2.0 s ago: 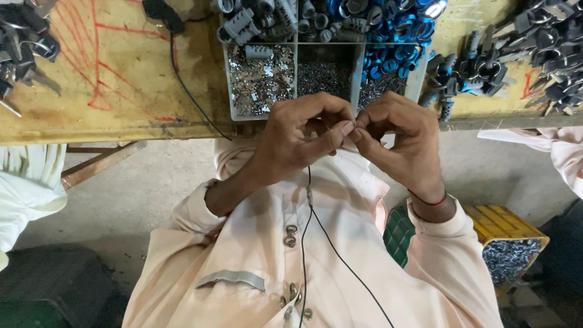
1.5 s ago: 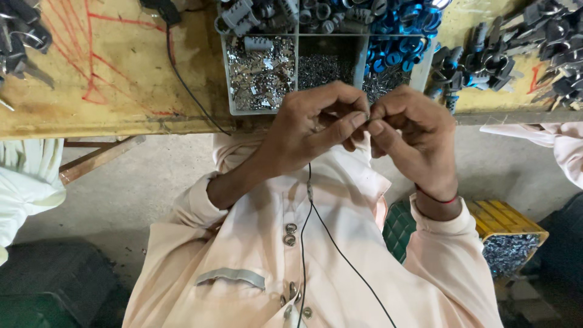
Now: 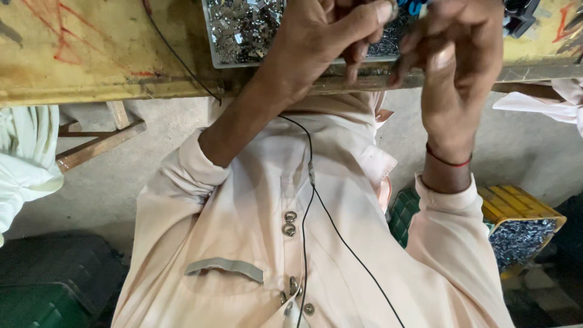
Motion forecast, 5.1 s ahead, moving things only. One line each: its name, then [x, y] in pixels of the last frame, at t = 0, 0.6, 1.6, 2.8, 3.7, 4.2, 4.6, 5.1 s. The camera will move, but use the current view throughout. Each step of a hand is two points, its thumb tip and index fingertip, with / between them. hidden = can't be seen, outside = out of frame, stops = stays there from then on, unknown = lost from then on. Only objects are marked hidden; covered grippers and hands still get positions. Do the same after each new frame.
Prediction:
grey lock cylinder: hidden hidden hidden hidden outside [339, 29] [346, 44] [341, 46]
small silver metal lock shutter: [394, 9] [279, 41] [280, 39] [313, 60] [325, 59] [325, 53] [335, 51] hidden
left hand: [381, 10]/[376, 24] [271, 36]/[277, 42] [270, 35]/[276, 35] [304, 60]/[315, 56] [315, 63]/[319, 56] [310, 51]/[315, 52] [330, 56]/[322, 60] [329, 52]/[319, 59]
right hand: [418, 55]/[412, 42] [385, 56]/[380, 47] [405, 4]/outside [322, 76]/[325, 52] outside [350, 42]/[345, 3] [348, 48]/[345, 14] [357, 43]/[349, 28]

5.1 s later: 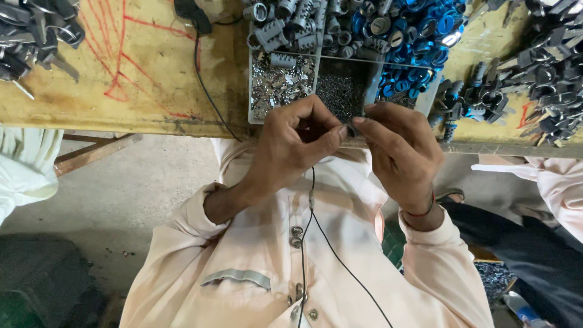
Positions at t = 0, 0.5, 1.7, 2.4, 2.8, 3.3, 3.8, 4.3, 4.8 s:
bunch of black-headed keys with lock cylinders: [471, 98] [471, 98] [471, 98] [471, 98] [471, 98] [471, 98] [471, 98] [471, 98] [489, 104]
grey lock cylinder: [353, 128] [348, 135] [344, 144] [357, 142] [364, 142] [360, 146] [349, 140] [337, 134] [356, 133]
blue lock cap: hidden hidden hidden [401, 110] [376, 140] [367, 144] [365, 180] [348, 136] [367, 136]
left hand: [344, 132]/[333, 134] [349, 144]/[350, 127] [343, 147]/[346, 138] [348, 154]/[352, 146] [353, 156]/[360, 150] [351, 158]/[357, 149] [357, 178]/[371, 165] [347, 141]/[354, 124] [359, 141]/[372, 125]
right hand: [365, 126]/[362, 120] [396, 130]/[402, 119] [397, 103]/[394, 96] [400, 116]/[414, 105] [381, 144]/[379, 131] [373, 149]/[375, 134] [388, 175]/[386, 148] [492, 105]/[503, 102] [535, 132]/[534, 129]

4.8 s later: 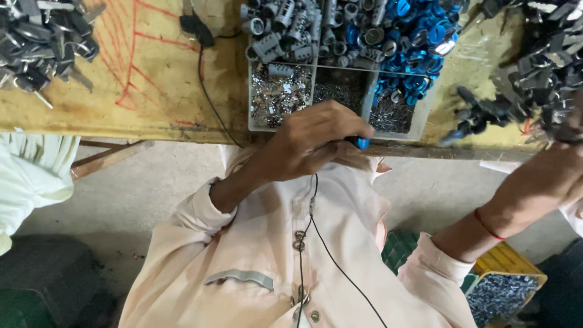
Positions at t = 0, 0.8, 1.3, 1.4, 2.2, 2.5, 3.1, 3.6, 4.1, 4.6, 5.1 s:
bunch of black-headed keys with lock cylinders: [490, 111] [458, 179] [426, 174] [431, 172] [460, 110] stops
grey lock cylinder: [352, 140] [381, 171] [400, 190] [404, 181] hidden hidden hidden hidden hidden hidden hidden
blue lock cap: [363, 143] [391, 176] [409, 196] [418, 185] hidden hidden hidden hidden hidden hidden hidden
small silver metal lock shutter: hidden hidden hidden hidden hidden hidden hidden hidden [358, 111] [358, 131] [352, 136]
left hand: [355, 147]/[366, 133] [386, 185]/[413, 167] [399, 207]/[406, 188] [410, 203]/[417, 170] [291, 112]/[290, 105] [296, 112]/[287, 110] [291, 117]/[291, 106] [291, 117]/[289, 106] [336, 121]/[347, 107] [348, 138]/[354, 123] [345, 138]/[346, 121]
right hand: [541, 138]/[539, 135] [439, 186]/[453, 174] [423, 191]/[424, 166] [443, 186]/[449, 161] [345, 126]/[348, 117] [336, 120]/[343, 114] [345, 109]/[348, 100] [352, 105]/[357, 101] [368, 114]/[360, 115] [363, 125]/[353, 125] [360, 134]/[368, 124]

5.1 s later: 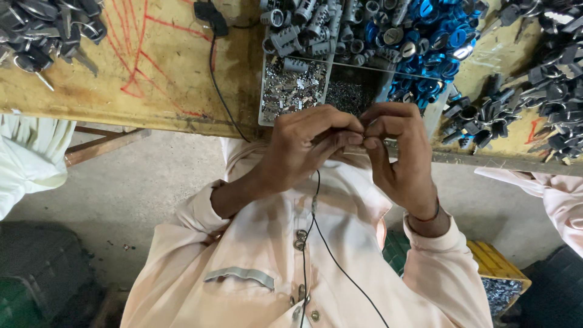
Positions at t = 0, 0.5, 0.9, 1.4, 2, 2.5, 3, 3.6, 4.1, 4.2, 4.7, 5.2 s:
grey lock cylinder: hidden hidden hidden hidden hidden hidden hidden hidden hidden [404, 54] [361, 137] [355, 144]
small silver metal lock shutter: [363, 138] [358, 137] [360, 138] [361, 137] [366, 150] [362, 155] [362, 159] [344, 162] [341, 141] [342, 143] [352, 140] hidden
left hand: [356, 139]/[359, 122] [352, 139]/[354, 130] [352, 141]/[352, 133] [356, 138]/[356, 131] [355, 152]/[362, 145] [352, 154]/[356, 146] [349, 160]/[353, 151] [336, 162]/[341, 157] [334, 144]/[338, 139] [334, 146]/[339, 141] [346, 143]/[342, 138] [346, 149]/[340, 141]
right hand: [372, 136]/[381, 127] [395, 128]/[404, 126] [394, 125]/[402, 122] [407, 121]/[417, 120] [369, 153]/[372, 151] [368, 153]/[371, 150] [364, 158]/[373, 154] [351, 164]/[361, 146] [375, 26]/[391, 14] [388, 72]/[401, 61] [366, 138]/[362, 122] [373, 149]/[358, 130]

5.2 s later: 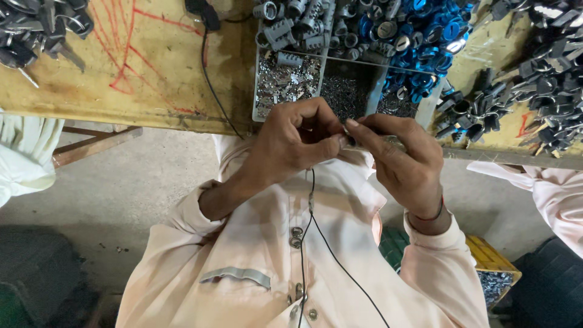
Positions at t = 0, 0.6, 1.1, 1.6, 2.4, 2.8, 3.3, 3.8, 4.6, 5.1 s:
bunch of black-headed keys with lock cylinders: [472, 111] [472, 111] [472, 111] [472, 111] [472, 111] [472, 111] [472, 111] [472, 111] [501, 123] [467, 167]
grey lock cylinder: [350, 138] [352, 134] [349, 136] [337, 116] [339, 123] [347, 133] [356, 146] hidden hidden hidden
blue lock cap: hidden hidden hidden hidden [381, 107] [373, 125] [364, 144] [363, 180] [371, 147] [401, 174]
left hand: [341, 142]/[335, 135] [338, 133]/[333, 133] [347, 149]/[348, 125] [335, 123]/[338, 111] [332, 128]/[338, 119] [338, 157]/[337, 152] [346, 158]/[345, 156] [359, 183]/[374, 166] [364, 151]/[380, 135] [387, 175]/[417, 161]
right hand: [368, 143]/[353, 123] [362, 132]/[360, 120] [346, 143]/[356, 121] [391, 49]/[390, 37] [387, 115]/[384, 97] [374, 146]/[361, 134] [370, 145]/[370, 136] [365, 170]/[380, 144] [531, 139]/[510, 146] [425, 167]/[444, 146]

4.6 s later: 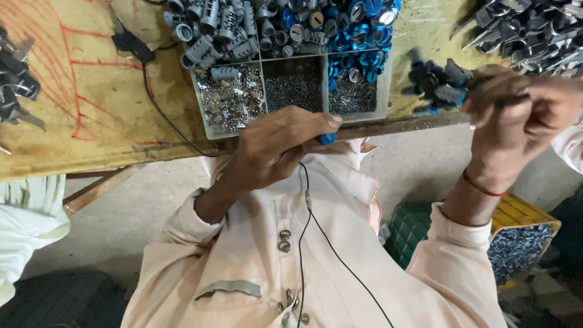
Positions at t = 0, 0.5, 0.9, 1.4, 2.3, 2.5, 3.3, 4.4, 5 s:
bunch of black-headed keys with lock cylinders: [445, 86] [415, 139] [403, 146] [406, 141] [402, 145] [457, 110] [420, 69] stops
blue lock cap: [328, 138] [362, 159] [359, 163] [356, 167] hidden hidden hidden hidden hidden
left hand: [325, 142]/[331, 124] [352, 162]/[372, 144] [336, 163]/[358, 144] [347, 171]/[361, 152] [362, 179]/[352, 119] [319, 134]/[312, 90] [249, 118]/[242, 109] [295, 118]/[297, 106] [297, 125]/[292, 110]
right hand: [494, 92]/[475, 104] [391, 145]/[397, 121] [388, 154]/[389, 131] [385, 161]/[366, 131] [438, 123]/[454, 80] [491, 86]/[521, 37] [296, 99]/[298, 90] [314, 109]/[310, 108] [313, 116]/[319, 110]

